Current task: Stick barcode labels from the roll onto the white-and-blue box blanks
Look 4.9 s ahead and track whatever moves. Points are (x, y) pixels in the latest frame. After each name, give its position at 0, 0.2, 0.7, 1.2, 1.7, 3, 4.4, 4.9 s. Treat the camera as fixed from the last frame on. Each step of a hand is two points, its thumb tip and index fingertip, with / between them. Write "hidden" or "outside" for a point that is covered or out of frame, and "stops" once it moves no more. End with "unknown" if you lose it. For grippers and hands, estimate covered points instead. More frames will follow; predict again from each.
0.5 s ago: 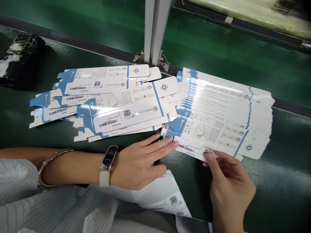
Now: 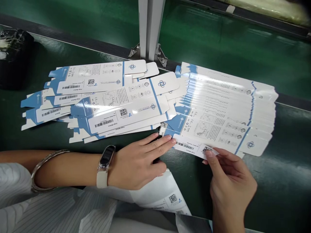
barcode label backing strip: (158, 193) (158, 192) (159, 191) (160, 191) (157, 191) (148, 197) (165, 204) (159, 195)
white-and-blue box blank: (214, 136) (214, 136) (214, 136) (214, 136) (214, 136) (160, 102) (57, 105) (57, 105)
barcode label: (192, 148) (193, 147) (193, 146) (191, 144) (191, 142) (149, 113) (48, 121) (48, 121)
left hand: (160, 170)/(154, 169) (159, 169)/(154, 169) (158, 167)/(156, 167) (158, 166)/(155, 166) (158, 165)/(157, 161) (162, 182)/(159, 169) (170, 166)/(157, 165) (160, 162)/(156, 162)
right hand: (208, 151)/(214, 148) (208, 151)/(215, 147) (209, 149)/(216, 145) (206, 150)/(214, 143) (209, 148)/(246, 143) (215, 131)/(248, 106) unknown

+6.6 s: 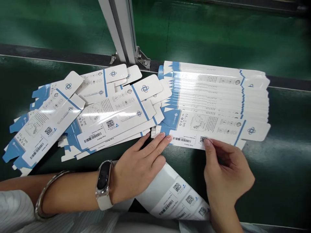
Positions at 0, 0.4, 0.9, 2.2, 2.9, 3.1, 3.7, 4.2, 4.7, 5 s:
barcode label backing strip: (166, 189) (163, 193) (162, 190) (162, 185) (156, 219) outside (170, 198) (154, 194) (154, 193) (154, 191)
white-and-blue box blank: (210, 128) (210, 128) (210, 128) (181, 103) (105, 107) stops
barcode label: (190, 140) (189, 137) (185, 133) (159, 109) (93, 125) stops
barcode label: hidden hidden hidden hidden (179, 226) outside hidden (193, 144) (186, 139) (186, 138)
left hand: (157, 163)/(156, 163) (157, 162)/(156, 162) (157, 158)/(156, 155) (165, 163)/(159, 155) outside/(176, 228) unknown
right hand: (207, 144)/(211, 142) (210, 142)/(217, 137) (204, 135)/(241, 127) (244, 129)/(262, 88) (192, 221)/(189, 200) outside/(212, 223) unknown

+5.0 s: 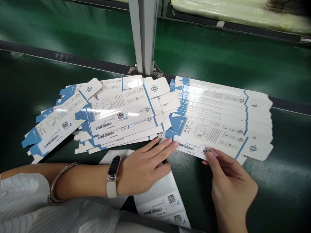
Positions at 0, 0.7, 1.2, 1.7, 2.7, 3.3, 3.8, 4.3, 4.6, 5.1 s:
barcode label backing strip: (158, 195) (157, 194) (158, 194) (157, 194) (159, 188) (161, 193) (165, 195) (172, 197) (174, 203) (174, 198)
white-and-blue box blank: (215, 138) (215, 138) (215, 138) (215, 138) outside (68, 114) stops
barcode label: (194, 148) (192, 147) (192, 143) (189, 137) (276, 219) (53, 123) stops
barcode label: hidden hidden hidden hidden hidden (165, 200) (173, 197) (304, 207) (200, 148) (194, 144)
left hand: (163, 168)/(166, 166) (162, 166)/(166, 165) (161, 164)/(167, 163) (161, 162)/(165, 162) (167, 166)/(168, 158) (170, 163)/(171, 158) (176, 174)/(171, 165) (166, 166)/(166, 162) (165, 172)/(165, 171) (165, 173)/(168, 171)
right hand: (208, 154)/(214, 149) (206, 152)/(210, 147) (188, 147)/(252, 141) (231, 150)/(271, 148) outside (171, 194)/(176, 159) (182, 197)/(183, 184) outside (217, 159)/(226, 147) (207, 153)/(213, 144)

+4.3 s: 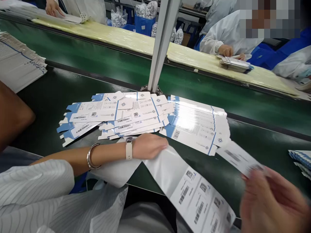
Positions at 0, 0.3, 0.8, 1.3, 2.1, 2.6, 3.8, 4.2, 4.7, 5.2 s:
white-and-blue box blank: (195, 137) (195, 137) (195, 137) (195, 137) (195, 137) (195, 137) (195, 137) (194, 135) (167, 123) (138, 110)
barcode label: (241, 160) (189, 140) (185, 140) (185, 141) (185, 142) (186, 142) (182, 140) (183, 137) (159, 127) (131, 116)
left hand: (166, 148)/(166, 149) (165, 154)/(165, 156) (165, 155)/(167, 156) (163, 150)/(166, 149) (162, 150)/(166, 149) (161, 149)/(166, 149) (163, 147)/(165, 147) (161, 147)/(164, 147) (164, 152)/(168, 149) (169, 141)/(171, 141)
right hand: (245, 172)/(256, 164) (198, 144)/(204, 139) (193, 143)/(197, 139) (193, 142)/(198, 138) (194, 142)/(197, 138) (194, 141)/(197, 137) (176, 132)/(199, 125) (208, 144)/(229, 143) unknown

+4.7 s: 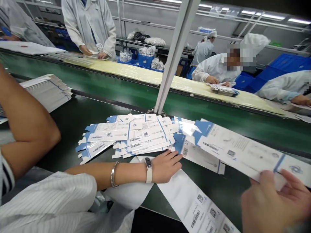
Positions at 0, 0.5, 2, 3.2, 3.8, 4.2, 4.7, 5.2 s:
white-and-blue box blank: (172, 140) (147, 130) stops
barcode label: (166, 145) (142, 136) stops
barcode label: hidden (195, 203) (256, 194) (194, 159) (193, 158) (193, 157) stops
left hand: (174, 170)/(177, 167) (178, 159)/(179, 159) (182, 173)/(175, 174) (177, 174)/(173, 177) (176, 175)/(172, 176) (177, 173)/(173, 175) (177, 172)/(174, 172) (177, 172)/(174, 172)

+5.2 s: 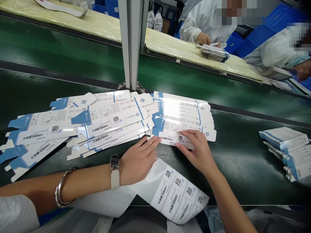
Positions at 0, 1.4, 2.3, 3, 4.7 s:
white-and-blue box blank: (184, 131) (184, 131) (184, 131) (184, 131) (213, 118)
barcode label: (173, 138) (173, 141) (176, 140) (173, 140) (188, 116)
right hand: (179, 144)/(180, 134) (183, 140)/(186, 143) (185, 142)/(187, 136) (182, 144)/(193, 132) (222, 137)/(229, 125)

